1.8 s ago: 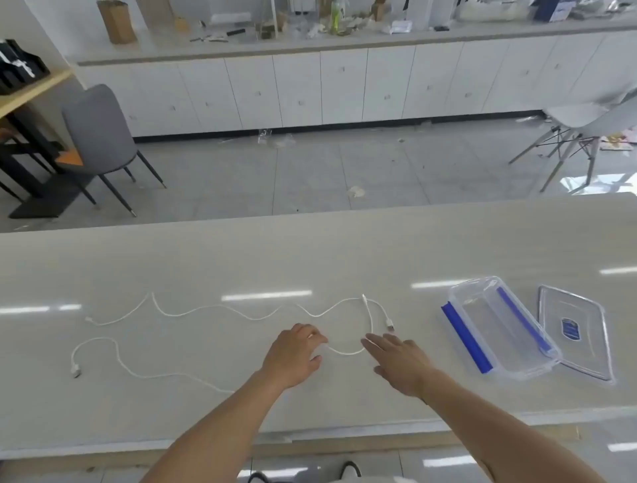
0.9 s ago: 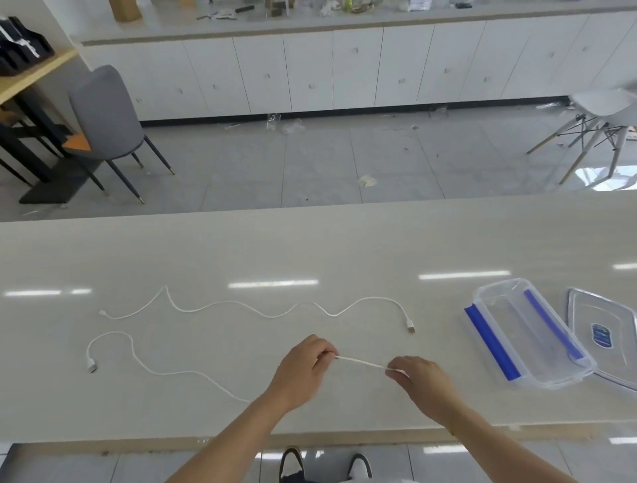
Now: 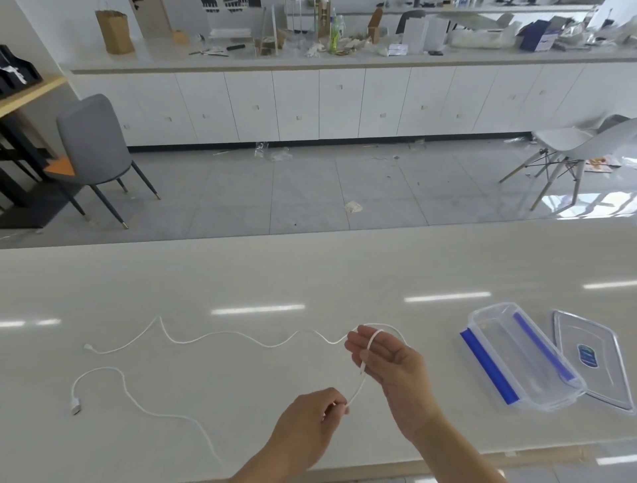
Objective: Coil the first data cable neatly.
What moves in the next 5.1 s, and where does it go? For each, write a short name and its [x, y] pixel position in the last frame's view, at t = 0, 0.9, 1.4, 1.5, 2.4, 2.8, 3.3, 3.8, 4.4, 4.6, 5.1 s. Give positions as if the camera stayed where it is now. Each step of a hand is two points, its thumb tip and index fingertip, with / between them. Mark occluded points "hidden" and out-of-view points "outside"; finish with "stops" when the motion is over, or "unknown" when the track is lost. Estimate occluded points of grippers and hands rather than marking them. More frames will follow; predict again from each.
white data cable: [348, 403] [328, 369] [349, 337] [345, 343] [347, 337] [351, 324] [320, 379] [350, 333] [342, 343] [336, 356] [329, 354]
left hand: [342, 401]/[347, 412] [318, 356]/[320, 367] [332, 376]/[335, 385] [328, 372]/[326, 378] [320, 345]/[324, 361] [331, 370]/[333, 382] [312, 359]/[299, 361] [324, 337]/[323, 365] [332, 372]/[331, 385] [325, 363]/[319, 373] [310, 330]/[311, 343]
right hand: [362, 358]/[357, 335] [328, 376]/[311, 382] [340, 351]/[347, 368] [336, 358]/[339, 375] [341, 334]/[324, 325] [342, 340]/[333, 324] [323, 388]/[316, 397] [338, 348]/[326, 324] [349, 378]/[326, 332] [327, 372]/[325, 372] [331, 353]/[316, 357]

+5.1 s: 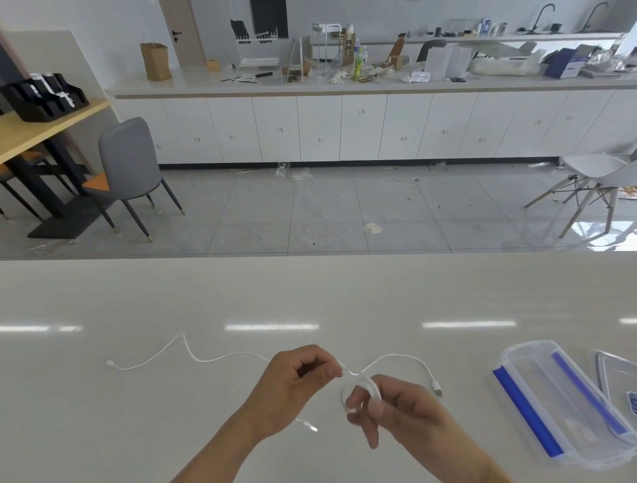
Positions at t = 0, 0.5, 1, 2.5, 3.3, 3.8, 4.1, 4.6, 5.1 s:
white data cable: [360, 392] [377, 349] [359, 398] [351, 401] [351, 398] [360, 396] [367, 404] [357, 407] [341, 420]
left hand: [341, 364]/[341, 378] [353, 389]/[363, 405] [344, 398]/[339, 408] [342, 371]/[348, 375] [361, 402]/[363, 406] [341, 406]/[352, 422] [331, 396]/[342, 407] [346, 407]/[367, 398] [328, 410]/[338, 390]
right hand: [366, 393]/[347, 395] [371, 360]/[360, 338] [351, 408]/[349, 412] [359, 383]/[344, 397] [357, 385]/[349, 403] [368, 379]/[360, 396] [380, 381]/[374, 396] [370, 383]/[361, 401] [337, 402]/[330, 425]

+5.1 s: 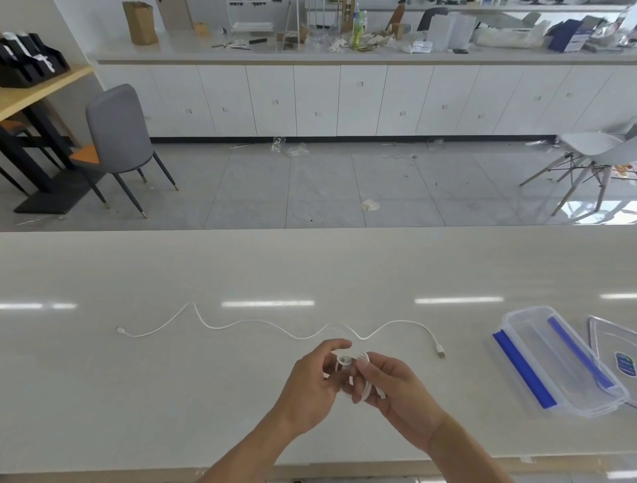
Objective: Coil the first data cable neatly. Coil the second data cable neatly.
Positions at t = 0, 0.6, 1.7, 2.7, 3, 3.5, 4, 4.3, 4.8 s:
white data cable: [359, 374] [333, 374] [359, 372] [468, 390] [469, 391] [469, 397] stops
white data cable: [274, 326] [274, 326] [274, 326] [274, 326] [274, 326] [274, 326] [274, 326] [274, 326] [286, 343]
left hand: [345, 367]/[354, 348] [323, 365]/[332, 369] [334, 368]/[347, 367] [459, 382]/[459, 382] [463, 384]/[459, 382] [449, 398]/[449, 382] [418, 352]/[423, 346] [421, 335]/[433, 320] [417, 336]/[419, 336]
right hand: [356, 358]/[350, 378] [336, 361]/[329, 366] [367, 361]/[357, 365] [485, 388]/[480, 386] [485, 386]/[487, 381] [497, 397]/[496, 384] [478, 357]/[471, 348] [444, 348]/[447, 337] [436, 353]/[435, 346]

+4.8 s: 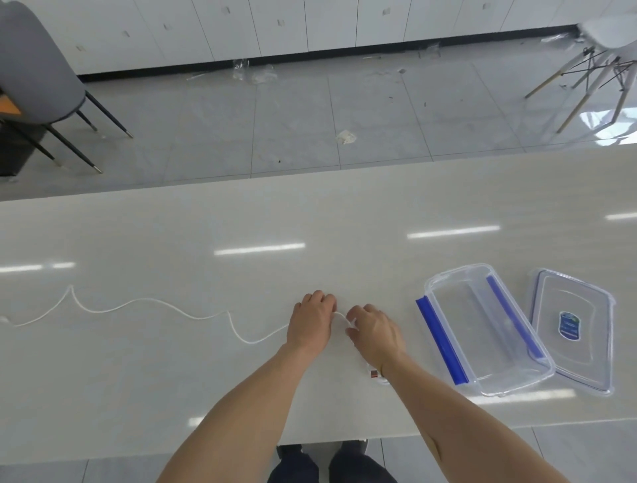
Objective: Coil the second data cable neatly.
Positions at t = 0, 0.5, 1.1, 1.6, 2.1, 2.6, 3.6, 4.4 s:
white data cable: [194, 318] [189, 318] [178, 327] [196, 348] [287, 315] [306, 306] [293, 324] [327, 270]
left hand: [328, 308]/[332, 306] [329, 301]/[324, 304] [278, 290]/[284, 297] [280, 322]/[288, 332] [241, 328]/[238, 323] [256, 311]/[262, 327] [228, 326]/[218, 321] [279, 336]/[287, 349]
right hand: [349, 324]/[351, 315] [347, 335]/[337, 335] [278, 326]/[265, 316] [275, 288]/[275, 252] [269, 333]/[248, 351] [248, 346]/[230, 318] [253, 363]/[238, 363] [283, 300]/[278, 262]

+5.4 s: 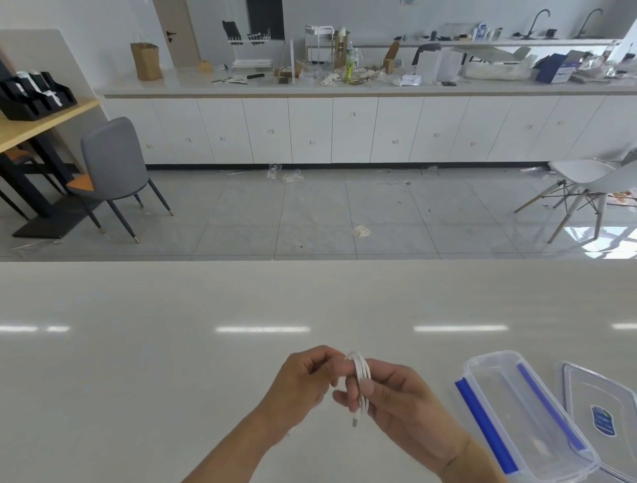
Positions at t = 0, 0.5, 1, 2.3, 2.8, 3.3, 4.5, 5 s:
white data cable: [361, 378] [380, 351] [356, 386] [370, 355] [354, 395] [356, 407] [354, 394] [347, 387]
left hand: [349, 356]/[349, 373] [362, 390]/[374, 409] [344, 376]/[336, 385] [353, 385]/[349, 402] [341, 380]/[337, 381] [345, 370]/[348, 371] [350, 390]/[358, 379] [335, 380]/[345, 373]
right hand: [354, 381]/[332, 374] [372, 355]/[364, 331] [356, 392]/[341, 396] [363, 368]/[360, 378] [345, 404]/[339, 411] [348, 401]/[346, 421] [344, 385]/[345, 402] [342, 379]/[345, 375]

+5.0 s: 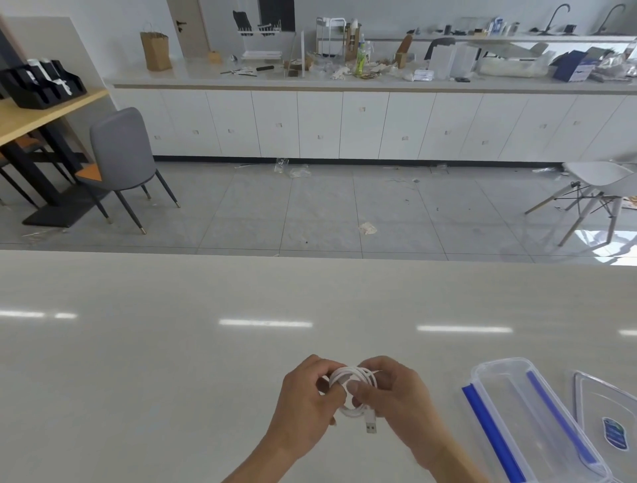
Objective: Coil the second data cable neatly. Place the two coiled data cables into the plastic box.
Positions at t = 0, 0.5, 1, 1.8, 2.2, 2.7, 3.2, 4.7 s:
white data cable: [353, 391] [357, 394] [355, 401] [345, 412] [364, 442] [463, 441] [545, 434] [501, 421]
left hand: [341, 384]/[352, 378] [345, 390]/[344, 371] [348, 390]/[347, 380] [319, 387]/[330, 388] [344, 410]/[344, 409] [457, 432]/[455, 419] [532, 427]/[528, 429] [476, 389]/[477, 391]
right hand: [349, 384]/[352, 379] [358, 381]/[352, 392] [353, 387]/[349, 402] [354, 408]/[345, 414] [374, 441]/[361, 432] [478, 439]/[467, 430] [550, 427]/[545, 422] [511, 407]/[509, 384]

